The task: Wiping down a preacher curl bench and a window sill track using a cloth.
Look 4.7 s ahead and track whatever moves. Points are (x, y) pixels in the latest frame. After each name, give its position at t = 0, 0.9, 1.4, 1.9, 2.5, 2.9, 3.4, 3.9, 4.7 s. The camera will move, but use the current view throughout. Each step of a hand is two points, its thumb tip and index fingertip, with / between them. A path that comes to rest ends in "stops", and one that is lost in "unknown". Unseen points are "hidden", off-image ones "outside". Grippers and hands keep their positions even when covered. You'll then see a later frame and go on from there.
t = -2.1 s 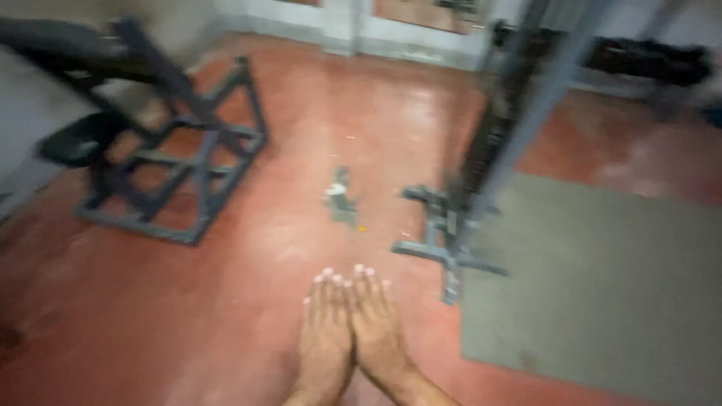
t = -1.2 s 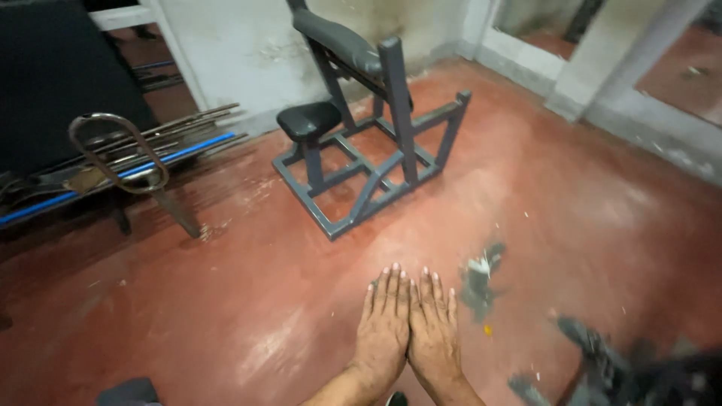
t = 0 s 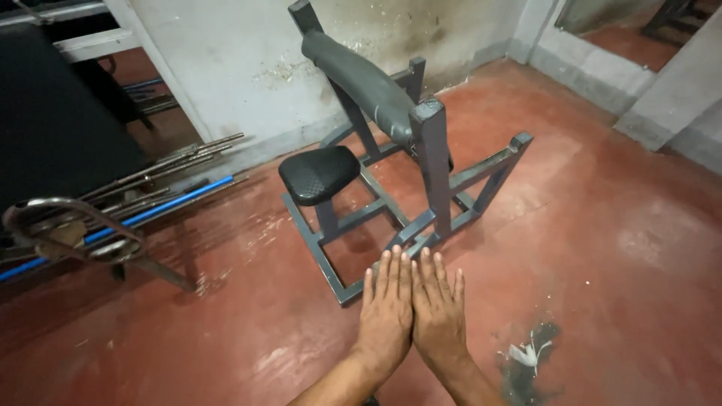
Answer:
small beige-grey cloth: hidden (353, 126) (333, 81) (365, 84) (395, 87) (395, 88) (399, 90) (411, 95) (408, 88)
left hand: (402, 305)/(406, 258) (375, 153)/(370, 115) (354, 103)/(350, 67) (383, 63)/(364, 17) (402, 108)/(382, 84) (406, 104)/(390, 78) (404, 100)/(396, 84) (414, 101)/(409, 86) (418, 103)/(407, 94)
right hand: (415, 298)/(416, 262) (385, 139)/(380, 116) (363, 91)/(358, 67) (384, 44)/(374, 18) (402, 90)/(395, 67) (403, 85)/(399, 81) (408, 93)/(403, 88) (422, 103)/(420, 100) (422, 103)/(415, 88)

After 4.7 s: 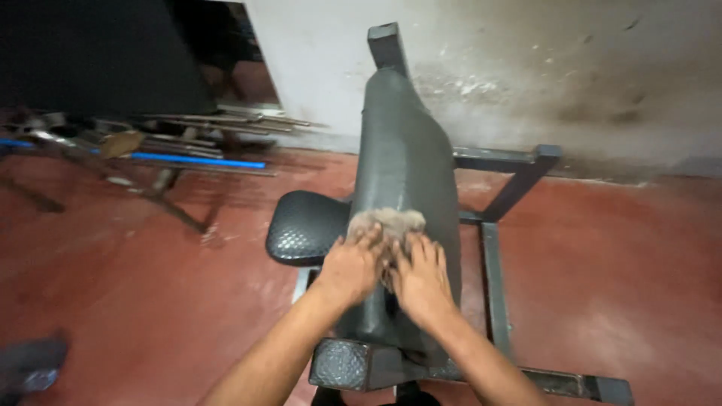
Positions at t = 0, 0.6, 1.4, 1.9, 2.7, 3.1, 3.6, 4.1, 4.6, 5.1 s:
small beige-grey cloth: (388, 231) (373, 209) (364, 174) (366, 193) (363, 229) (365, 186) (363, 176) (374, 177) (373, 183) (389, 215)
left hand: (383, 265)/(385, 237) (374, 256)/(369, 220) (369, 191)/(357, 168) (370, 233)/(363, 199) (370, 273)/(364, 238) (391, 221)/(375, 185) (386, 224)/(367, 187) (392, 248)/(381, 199) (390, 242)/(377, 193) (381, 232)/(374, 188)
right hand: (390, 268)/(397, 238) (380, 254)/(378, 218) (367, 196)/(368, 169) (374, 231)/(370, 202) (379, 271)/(371, 242) (369, 224)/(379, 192) (377, 197)/(375, 176) (386, 199)/(389, 172) (387, 206)/(390, 192) (360, 242)/(364, 206)

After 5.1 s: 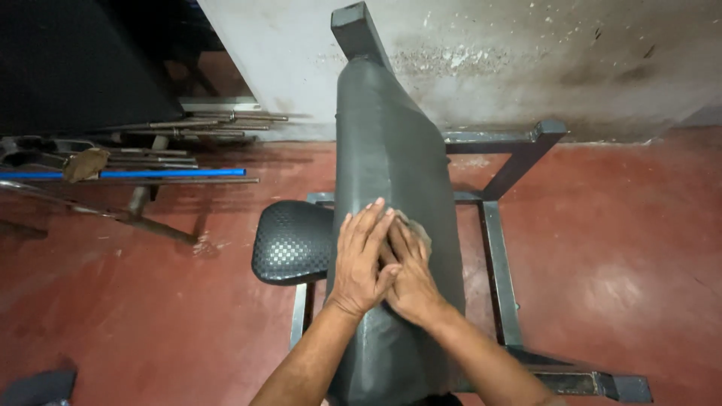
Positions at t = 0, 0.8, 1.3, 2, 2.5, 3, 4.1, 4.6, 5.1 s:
small beige-grey cloth: (406, 233) (401, 176) (411, 232) (413, 235) (396, 289) (379, 181) (398, 243) (418, 283) (400, 334)
left hand: (402, 267)/(388, 210) (411, 252)/(385, 207) (408, 253)/(389, 206) (408, 244)/(397, 211) (382, 232)/(396, 219) (376, 238)/(347, 212) (387, 246)/(369, 222) (427, 320)/(400, 256) (391, 301)/(392, 258)
right hand: (375, 267)/(377, 227) (393, 199)/(405, 166) (397, 280)/(394, 246) (418, 270)/(413, 241) (392, 332)/(381, 302) (384, 200)/(374, 177) (398, 293)/(385, 271) (418, 328)/(409, 306) (420, 369)/(403, 349)

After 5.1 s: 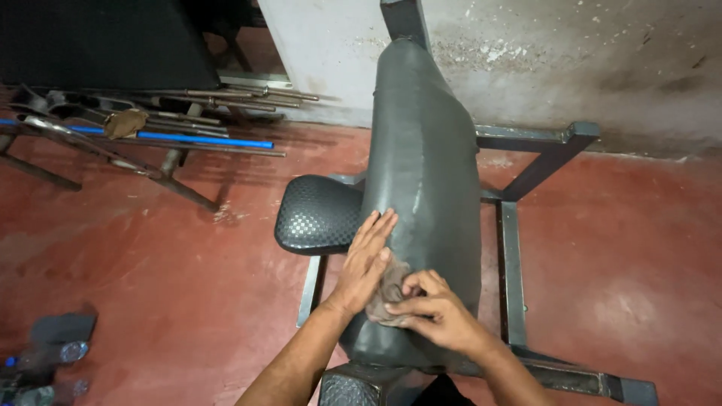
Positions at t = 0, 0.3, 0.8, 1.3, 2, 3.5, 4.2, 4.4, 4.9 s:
small beige-grey cloth: (390, 291) (388, 283) (435, 251) (427, 236) (443, 199) (430, 129) (426, 150) (450, 156) (459, 178)
left hand: (389, 251)/(394, 216) (390, 247)/(396, 217) (417, 268)/(404, 219) (413, 264)/(414, 229) (435, 245)/(433, 189) (444, 221)/(436, 169) (445, 217)/(438, 162) stops
right hand: (403, 325)/(391, 304) (398, 311)/(391, 296) (432, 276)/(440, 258) (425, 267)/(429, 241) (436, 213)/(442, 198) (430, 140)/(441, 122) (427, 172)/(435, 147) (450, 170)/(458, 153) (460, 189)/(463, 172)

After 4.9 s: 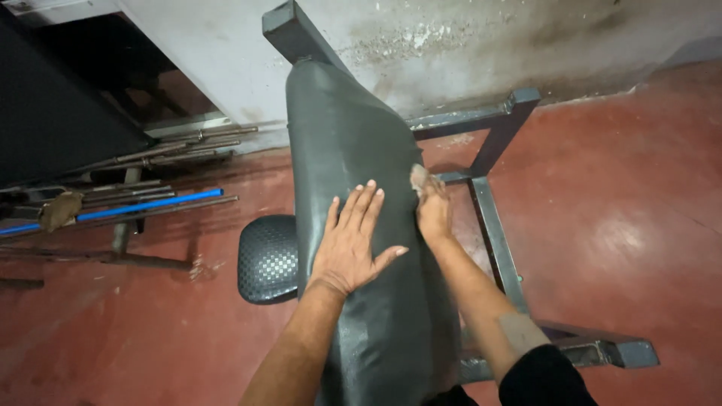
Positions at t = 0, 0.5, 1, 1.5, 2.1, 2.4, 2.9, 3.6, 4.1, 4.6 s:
small beige-grey cloth: (421, 179) (409, 180) (410, 190) (406, 212) (410, 257) (396, 205) (361, 216) (391, 257) (410, 249) (436, 236)
left hand: (405, 249)/(377, 190) (405, 247)/(380, 188) (406, 244)/(391, 193) (406, 233)/(394, 190) (399, 325)/(393, 277) (401, 264)/(381, 265) (368, 250)/(362, 247) (376, 280)/(375, 256) (387, 280)/(386, 249) (383, 267)/(374, 231)
right hand: (425, 191)/(423, 171) (416, 196)/(416, 175) (411, 211)/(409, 191) (400, 239)/(405, 212) (407, 288)/(401, 262) (405, 235)/(404, 207) (370, 248)/(367, 218) (396, 276)/(398, 261) (404, 267)/(408, 251) (436, 252)/(438, 241)

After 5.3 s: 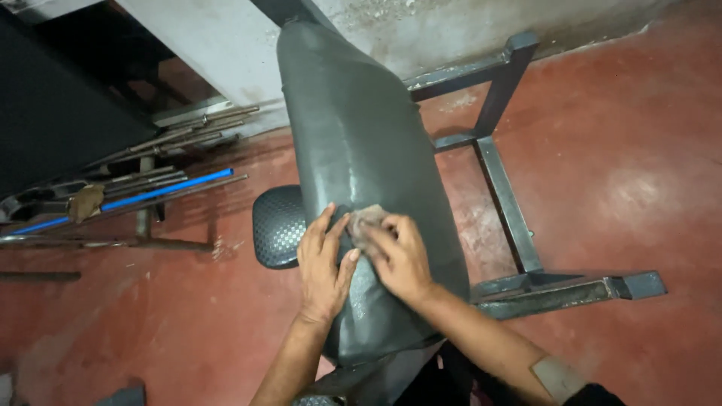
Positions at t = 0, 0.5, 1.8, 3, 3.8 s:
small beige-grey cloth: (368, 227) (349, 162) (337, 157) (355, 207) (351, 207)
left hand: (360, 250)/(344, 216) (366, 252)/(333, 210) (364, 246)/(327, 206) (361, 254)/(314, 208) (355, 251)/(306, 206)
right hand: (377, 246)/(373, 228) (350, 175)/(340, 161) (342, 174)/(329, 159) (362, 230)/(349, 207) (359, 228)/(348, 206)

